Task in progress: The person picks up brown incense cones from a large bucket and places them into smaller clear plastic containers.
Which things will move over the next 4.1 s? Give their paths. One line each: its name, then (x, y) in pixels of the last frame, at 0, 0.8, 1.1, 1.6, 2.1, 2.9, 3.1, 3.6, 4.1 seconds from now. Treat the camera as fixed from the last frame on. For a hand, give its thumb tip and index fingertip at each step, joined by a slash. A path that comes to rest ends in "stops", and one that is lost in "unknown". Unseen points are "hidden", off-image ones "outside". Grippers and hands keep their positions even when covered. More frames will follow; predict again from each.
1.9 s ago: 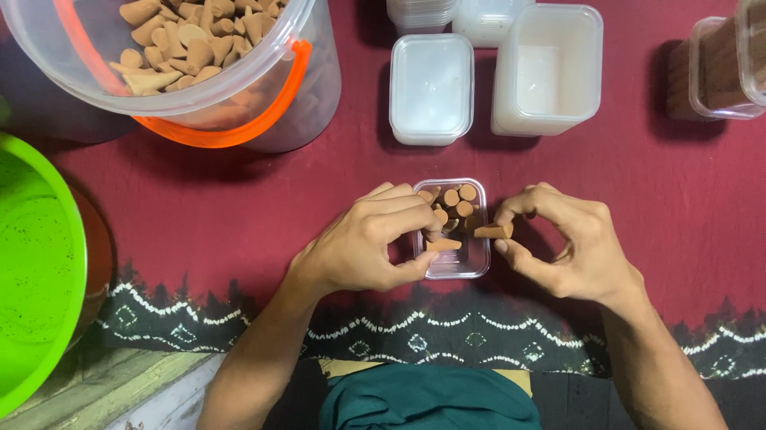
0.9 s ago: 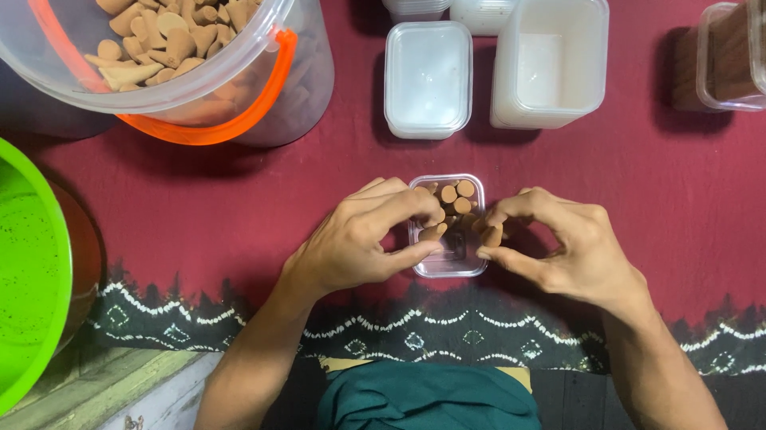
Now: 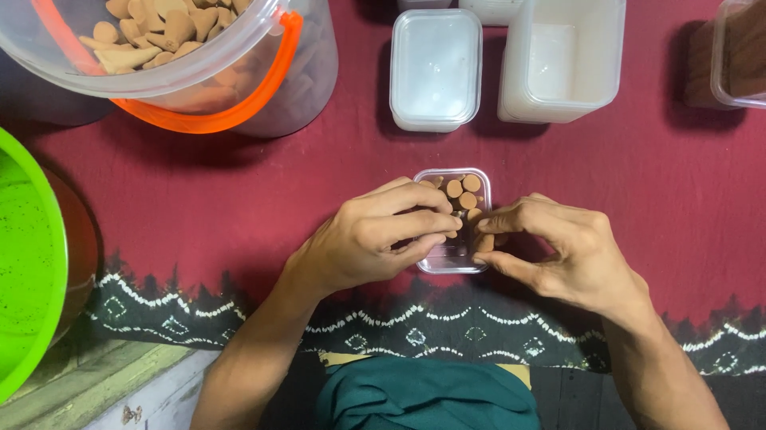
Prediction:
brown incense cone: (485, 241) (486, 243) (483, 238) (485, 242) (485, 249) (479, 246) (481, 242) (480, 242) (468, 237)
right hand: (476, 267)/(489, 236) (481, 265)/(492, 235) (484, 257)/(494, 240) (491, 259)/(485, 227) (498, 257)/(497, 234) (489, 251)/(486, 251) (493, 252)/(488, 255) (491, 242)/(488, 244) (481, 241)/(488, 241)

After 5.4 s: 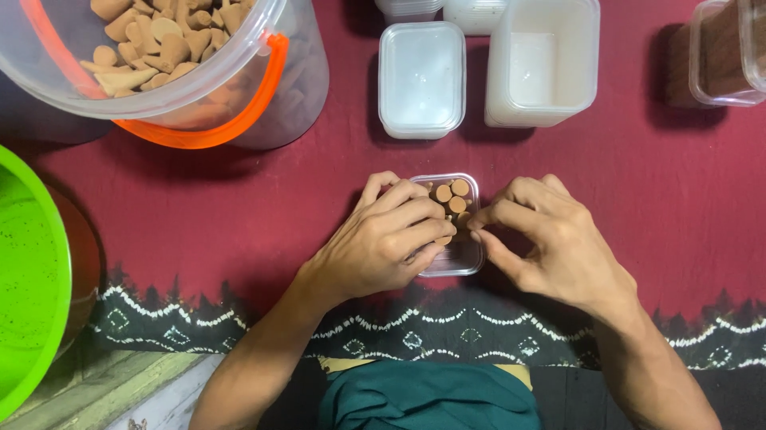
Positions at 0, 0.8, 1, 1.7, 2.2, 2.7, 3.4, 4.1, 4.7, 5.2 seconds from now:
right hand: (479, 234)/(475, 222) (476, 246)/(481, 239) (474, 255)/(486, 245) (468, 253)/(484, 241) (464, 250)/(482, 240) (466, 247)/(483, 241) (465, 242)/(481, 239) (470, 235)/(487, 240) (475, 240)/(499, 236) (469, 240)/(493, 234)

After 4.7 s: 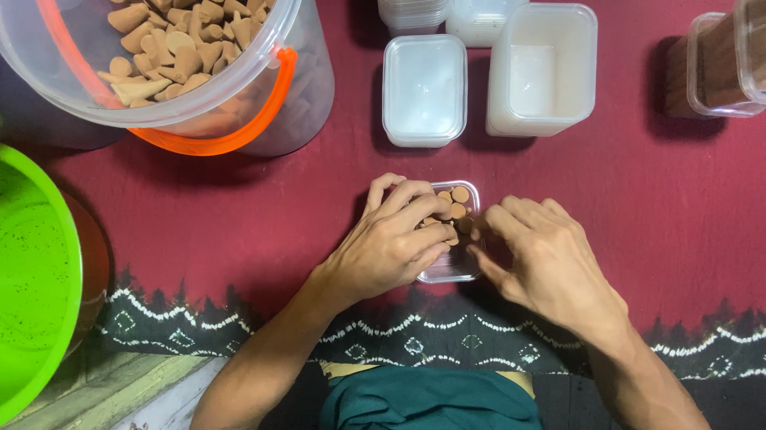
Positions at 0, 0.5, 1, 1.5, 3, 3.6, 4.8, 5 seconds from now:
left hand: (445, 236)/(452, 237) (448, 240)/(451, 232) (405, 191)/(407, 187) (413, 194)/(414, 188) (171, 3)/outside (169, 11)/(180, 9) (132, 1)/outside (136, 12)/outside
right hand: (476, 246)/(500, 243) (470, 247)/(494, 241) (479, 234)/(494, 231) (477, 236)/(492, 231) outside outside outside outside

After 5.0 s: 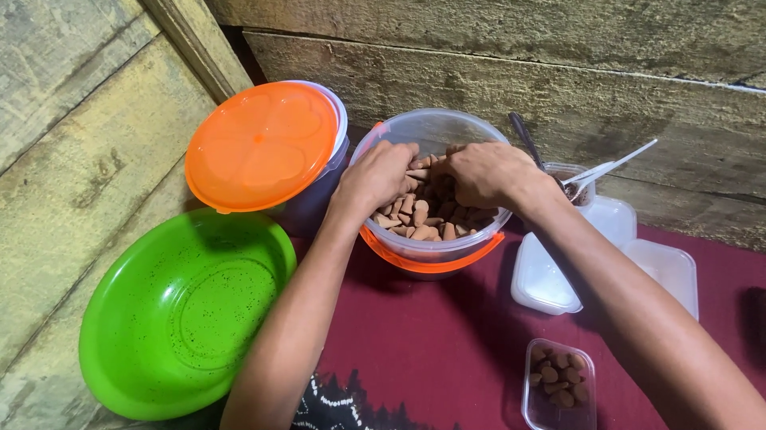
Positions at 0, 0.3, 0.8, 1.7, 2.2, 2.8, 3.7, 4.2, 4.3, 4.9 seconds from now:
brown incense cone: hidden hidden hidden (442, 169) (551, 350) (566, 332) (555, 327) stops
brown incense cone: hidden hidden hidden (527, 203) (615, 381) (598, 379) (563, 395) (551, 392) (550, 392) hidden
left hand: (403, 186)/(411, 175) (404, 183)/(413, 182) (405, 176)/(409, 170) (437, 177)/(438, 158) (550, 355)/(553, 350) (571, 339)/(572, 332) (557, 328)/(561, 322) stops
right hand: (469, 189)/(461, 185) (455, 194)/(455, 184) (445, 199)/(445, 190) (524, 224)/(524, 183) (611, 396)/(622, 364) (604, 396)/(607, 379) (568, 414)/(563, 400) (559, 405)/(575, 411) (559, 406)/(575, 411) (557, 410)/(569, 408)

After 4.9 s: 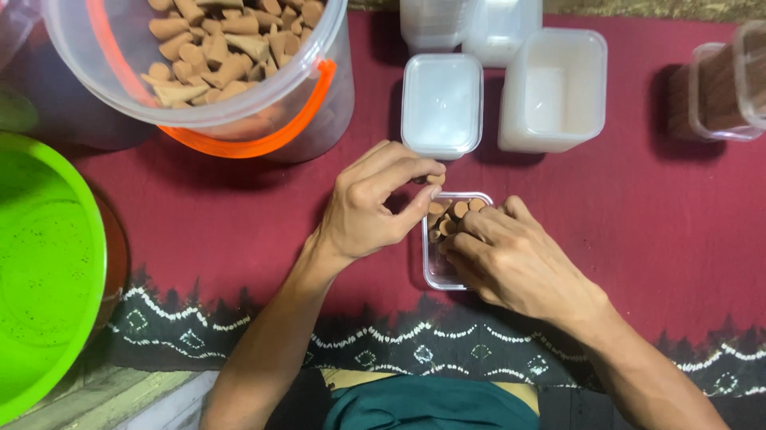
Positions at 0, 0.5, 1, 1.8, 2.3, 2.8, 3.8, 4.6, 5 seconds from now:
brown incense cone: (434, 179) (435, 180) (443, 213) (460, 245) (441, 253) (437, 251) hidden hidden hidden
left hand: (439, 180)/(439, 171) (440, 184)/(444, 172) (442, 216)/(449, 204) (425, 190)/(426, 192) stops
right hand: (455, 260)/(468, 254) (462, 259)/(468, 257) (470, 238)/(480, 221) (465, 258)/(459, 232) (442, 261)/(440, 248) (443, 260)/(440, 246) (440, 252)/(440, 247) (437, 257)/(452, 254) (439, 261)/(451, 263)

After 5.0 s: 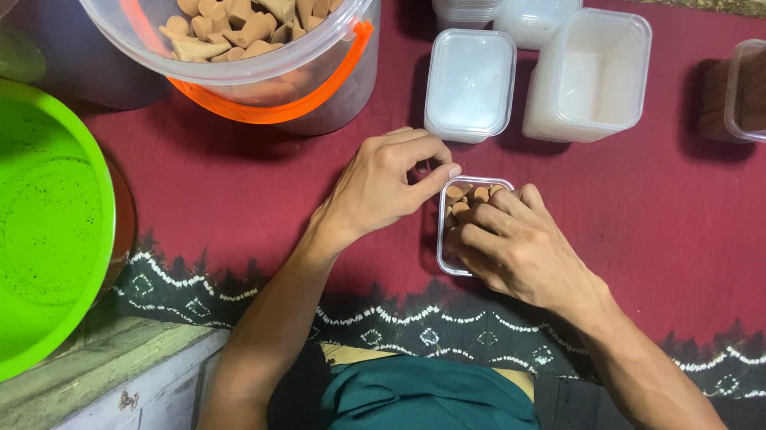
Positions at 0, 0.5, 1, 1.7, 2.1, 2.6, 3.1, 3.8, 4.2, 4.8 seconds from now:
left hand: (452, 166)/(449, 169) (452, 166)/(449, 169) (451, 166)/(449, 169) (451, 167)/(448, 170) (450, 165)/(447, 169) (450, 167)/(447, 170) (449, 167)/(446, 170) (450, 166)/(447, 169) (459, 193)/(460, 178) (466, 204)/(468, 183)
right hand: (456, 246)/(468, 248) (455, 242)/(455, 240) (455, 245)/(472, 236) (457, 258)/(475, 257) (454, 253)/(459, 246) (456, 244)/(459, 239) (457, 240)/(459, 238) (457, 242)/(457, 236) (508, 224)/(513, 190) (494, 220)/(500, 199)

